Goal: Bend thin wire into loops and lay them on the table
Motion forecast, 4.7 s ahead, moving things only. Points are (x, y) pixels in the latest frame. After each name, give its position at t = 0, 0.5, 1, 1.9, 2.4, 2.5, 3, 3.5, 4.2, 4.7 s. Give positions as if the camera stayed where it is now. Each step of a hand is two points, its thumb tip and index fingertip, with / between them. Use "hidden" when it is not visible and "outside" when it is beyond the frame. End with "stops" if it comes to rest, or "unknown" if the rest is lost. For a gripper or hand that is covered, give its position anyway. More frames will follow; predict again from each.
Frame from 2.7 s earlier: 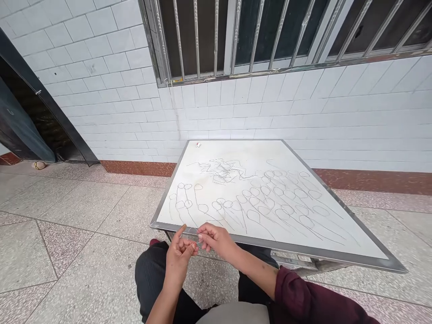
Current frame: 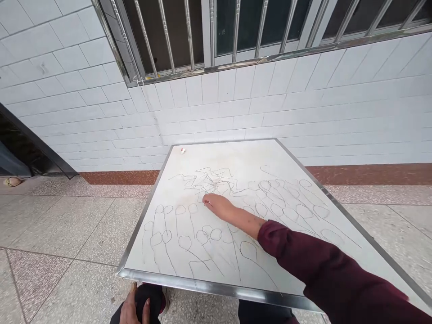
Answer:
thin wire piece: hidden (199, 190) (210, 178) (190, 306) (192, 308) (192, 295) (198, 313) (196, 322) outside outside
right hand: (208, 204)/(205, 205) (203, 196)/(199, 194) (214, 182)/(209, 177) outside (215, 297)/(213, 298) (217, 298)/(216, 301) (222, 313)/(213, 315) outside/(206, 323) outside/(196, 320) outside

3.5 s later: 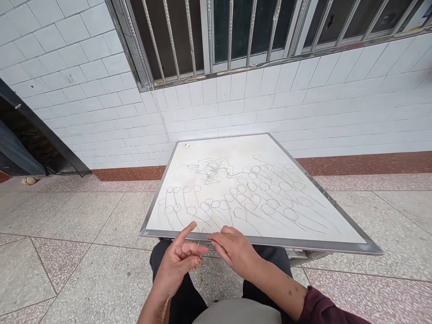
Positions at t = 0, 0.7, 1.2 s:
thin wire piece: (203, 238) (200, 246) (199, 250)
left hand: (201, 257)/(194, 224) (196, 257)/(189, 228) (189, 246)/(167, 222)
right hand: (216, 241)/(209, 242) (210, 247)/(203, 241) (204, 253)/(200, 255)

